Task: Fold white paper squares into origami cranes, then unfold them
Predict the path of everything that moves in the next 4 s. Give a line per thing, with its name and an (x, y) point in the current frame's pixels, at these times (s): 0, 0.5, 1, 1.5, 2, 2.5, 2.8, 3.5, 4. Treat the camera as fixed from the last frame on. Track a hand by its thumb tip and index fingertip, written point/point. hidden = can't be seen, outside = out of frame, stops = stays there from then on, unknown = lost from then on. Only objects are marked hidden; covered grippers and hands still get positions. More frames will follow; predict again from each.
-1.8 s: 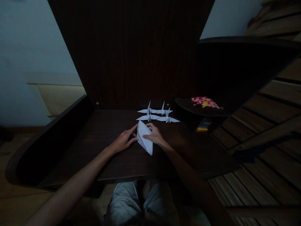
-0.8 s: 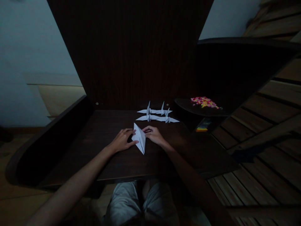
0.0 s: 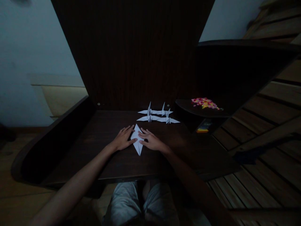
partly folded white origami paper: (137, 139) (138, 140) (137, 139) (138, 133) (137, 132) (138, 134) stops
left hand: (137, 140)/(136, 131) (139, 144)/(142, 139) (138, 145)/(138, 143) (134, 139)/(136, 135) (135, 138)/(136, 133) (138, 143)/(139, 136) (136, 142)/(136, 139) (135, 141)/(138, 140) (136, 137)/(137, 129)
right hand: (139, 142)/(135, 135) (140, 138)/(137, 135) (139, 139)/(135, 134) (147, 135)/(144, 131) (150, 133)/(150, 133) (143, 137)/(136, 134) (141, 143)/(137, 137) (140, 137)/(138, 128) (140, 137)/(138, 129)

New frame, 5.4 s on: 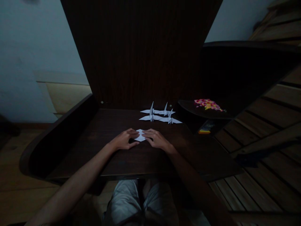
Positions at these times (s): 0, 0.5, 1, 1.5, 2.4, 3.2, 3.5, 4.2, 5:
partly folded white origami paper: (140, 136) (141, 137) (143, 135) (139, 136) (141, 135) (141, 136) (141, 136) (141, 132) (141, 128)
left hand: (138, 144)/(142, 137) (140, 144)/(143, 134) (139, 135)/(141, 132) (139, 134)/(139, 137) (137, 134)/(137, 130) (138, 134)/(140, 133) (140, 135)/(140, 133) (136, 130)/(137, 125) (135, 128)/(133, 118)
right hand: (146, 139)/(140, 136) (146, 134)/(142, 132) (147, 130)/(143, 129) (142, 135)/(142, 126) (146, 133)/(142, 128) (144, 133)/(139, 132) (145, 133)/(140, 134) (146, 130)/(146, 131) (149, 129)/(148, 129)

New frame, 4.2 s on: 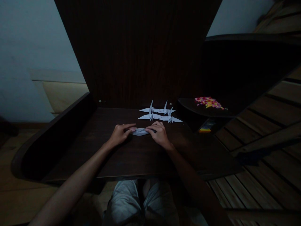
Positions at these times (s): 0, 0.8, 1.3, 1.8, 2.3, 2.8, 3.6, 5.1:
partly folded white origami paper: (140, 132) (140, 127) (141, 127) (137, 119) (142, 124) (139, 125) (139, 127) (139, 124)
left hand: (135, 130)/(136, 125) (134, 128)/(132, 117) (136, 131)/(138, 125) (134, 120)/(133, 119) (140, 125)/(139, 124) (141, 127)/(139, 124) (140, 125)/(139, 125) (139, 124)/(136, 118)
right hand: (146, 129)/(145, 130) (148, 128)/(147, 129) (147, 130)/(144, 130) (155, 119)/(156, 113) (143, 122)/(144, 124) (145, 122)/(144, 128) (139, 128)/(142, 128) (142, 125)/(142, 123)

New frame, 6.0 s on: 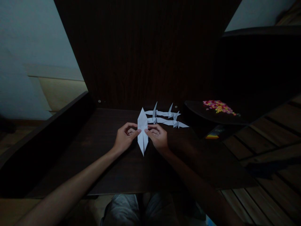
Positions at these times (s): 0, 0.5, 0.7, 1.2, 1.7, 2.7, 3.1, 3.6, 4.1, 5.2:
left hand: (141, 131)/(137, 127) (142, 132)/(138, 132) (141, 131)/(138, 132) (141, 130)/(141, 134) (143, 134)/(141, 137) (142, 132)/(142, 133) (141, 132)/(142, 129) (143, 135)/(137, 130) (145, 135)/(141, 138) (139, 130)/(140, 136)
right hand: (146, 130)/(148, 127) (143, 132)/(147, 132) (145, 131)/(145, 135) (146, 133)/(147, 135) (146, 133)/(146, 136) (146, 132)/(146, 131) (144, 134)/(143, 132) (145, 134)/(149, 127) (147, 133)/(149, 134) (144, 136)/(145, 137)

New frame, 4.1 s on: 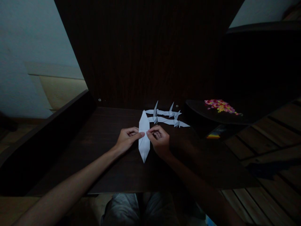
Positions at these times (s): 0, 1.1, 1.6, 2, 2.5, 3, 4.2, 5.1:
left hand: (145, 134)/(142, 137) (139, 129)/(141, 135) (143, 133)/(141, 132) (145, 135)/(138, 133) (145, 134)/(135, 132) (139, 133)/(140, 129) (144, 133)/(135, 130) (144, 132)/(145, 124)
right hand: (148, 132)/(149, 133) (145, 135)/(145, 136) (143, 134)/(147, 133) (148, 129)/(150, 128) (145, 131)/(148, 128) (148, 132)/(147, 131) (148, 132)/(150, 123) (149, 131)/(151, 123)

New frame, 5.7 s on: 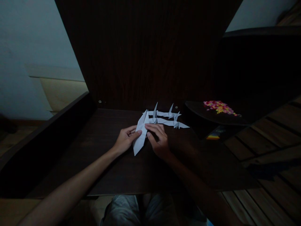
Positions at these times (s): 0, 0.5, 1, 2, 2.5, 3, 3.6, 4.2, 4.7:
partly folded white origami paper: (141, 132) (142, 133) (142, 133) (145, 126) (145, 129) (145, 131) (142, 128) (145, 126) (145, 125)
left hand: (143, 133)/(144, 129) (141, 130)/(142, 129) (141, 131)/(137, 127) (143, 134)/(139, 127) (144, 133)/(142, 132) (144, 133)/(141, 134) (140, 129)/(138, 130) (143, 133)/(143, 131) (144, 134)/(145, 128)
right hand: (149, 134)/(144, 128) (146, 134)/(146, 127) (149, 134)/(147, 131) (147, 133)/(151, 125) (147, 131)/(149, 132) (148, 131)/(150, 135) (144, 134)/(147, 134) (148, 131)/(149, 132) (148, 130)/(149, 130)

